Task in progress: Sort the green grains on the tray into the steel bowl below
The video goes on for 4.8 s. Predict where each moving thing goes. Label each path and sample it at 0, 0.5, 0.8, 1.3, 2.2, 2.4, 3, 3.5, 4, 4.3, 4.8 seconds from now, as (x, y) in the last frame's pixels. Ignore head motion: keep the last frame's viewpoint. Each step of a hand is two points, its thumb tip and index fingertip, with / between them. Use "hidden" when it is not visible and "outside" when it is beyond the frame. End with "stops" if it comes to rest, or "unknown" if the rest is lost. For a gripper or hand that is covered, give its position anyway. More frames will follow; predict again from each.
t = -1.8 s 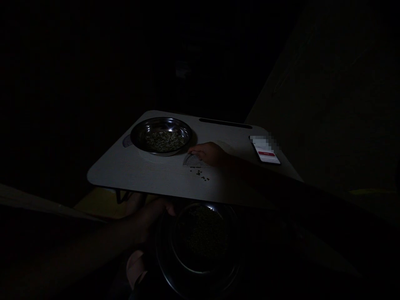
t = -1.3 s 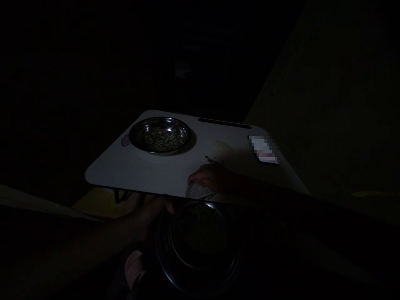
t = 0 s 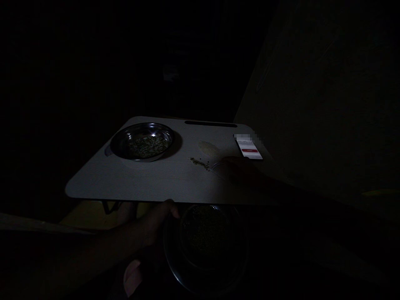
right hand: (227, 164)/(220, 163) (225, 166)/(218, 163) (221, 166)/(215, 163) (225, 166)/(216, 164) (223, 167)/(217, 164) (221, 165)/(214, 163) (225, 164)/(220, 161) (223, 164)/(217, 161) (222, 162)/(215, 160) (223, 164)/(215, 161) (218, 161)/(211, 159)

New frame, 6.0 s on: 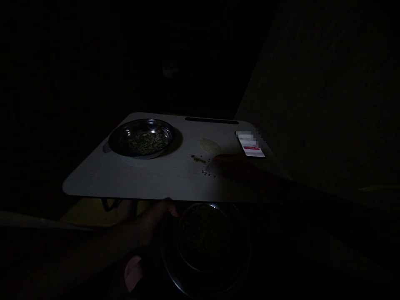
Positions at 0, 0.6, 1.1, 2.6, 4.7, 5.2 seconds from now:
clear plastic scraper: (212, 167) (213, 171) (215, 172) (204, 189) (209, 161) (208, 159)
right hand: (220, 162)/(212, 162) (222, 166)/(213, 163) (222, 167)/(213, 163) (209, 182)/(197, 180) (216, 157)/(210, 157) (215, 157)/(208, 156)

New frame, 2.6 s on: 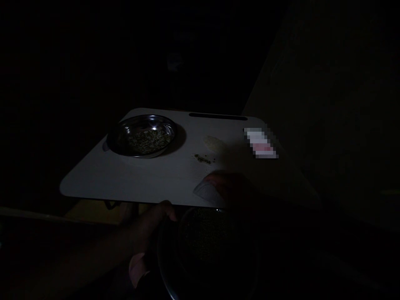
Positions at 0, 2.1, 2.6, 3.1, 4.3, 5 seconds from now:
clear plastic scraper: (208, 193) (214, 160) (213, 158) hidden (209, 162) (209, 160)
right hand: (214, 185)/(201, 182) (222, 157)/(215, 156) (221, 156)/(213, 155) unknown

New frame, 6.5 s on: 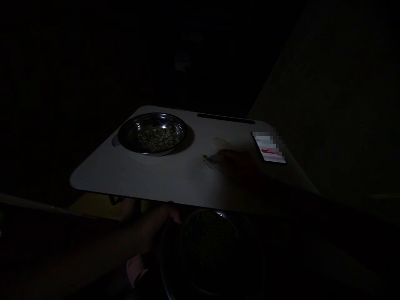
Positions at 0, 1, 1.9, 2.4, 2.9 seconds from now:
clear plastic scraper: (214, 163) (209, 165) (202, 174) (216, 172) (229, 172)

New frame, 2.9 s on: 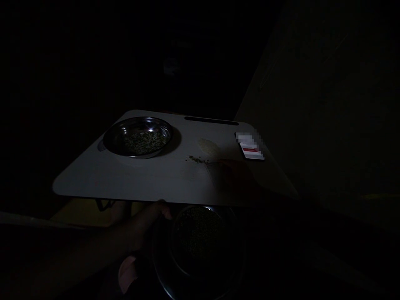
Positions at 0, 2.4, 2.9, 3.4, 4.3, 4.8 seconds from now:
clear plastic scraper: (214, 171) (218, 157) (213, 150) (212, 142) (217, 158) (217, 157)
right hand: (221, 167)/(215, 163) (230, 154)/(223, 152) (215, 144)/(212, 145) (217, 135)/(213, 137) (228, 154)/(222, 152) (227, 153)/(222, 152)

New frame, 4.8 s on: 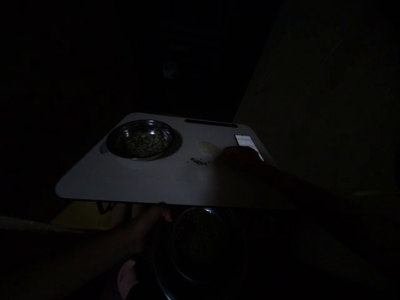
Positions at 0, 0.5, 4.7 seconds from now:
clear plastic scraper: (218, 158) (212, 154) (209, 162)
right hand: (227, 155)/(222, 154) (217, 153)/(213, 151) (216, 160)/(209, 158)

